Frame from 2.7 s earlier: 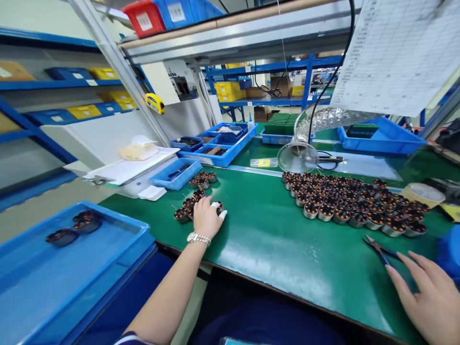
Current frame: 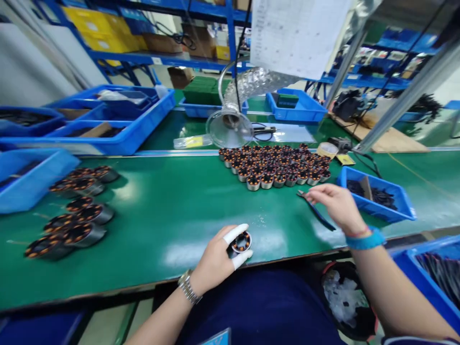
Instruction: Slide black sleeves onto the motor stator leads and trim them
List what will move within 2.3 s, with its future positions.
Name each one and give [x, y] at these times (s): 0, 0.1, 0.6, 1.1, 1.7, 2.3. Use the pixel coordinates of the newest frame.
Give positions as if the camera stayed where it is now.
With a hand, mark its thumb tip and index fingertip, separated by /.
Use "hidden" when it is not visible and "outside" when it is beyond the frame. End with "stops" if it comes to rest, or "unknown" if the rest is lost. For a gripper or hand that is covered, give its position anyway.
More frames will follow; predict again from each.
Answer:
small black sleeve: [303, 195] [270, 217] [247, 221] stops
right hand: [311, 193]/[309, 193] [276, 211]/[275, 212] [248, 218]/[248, 220] stops

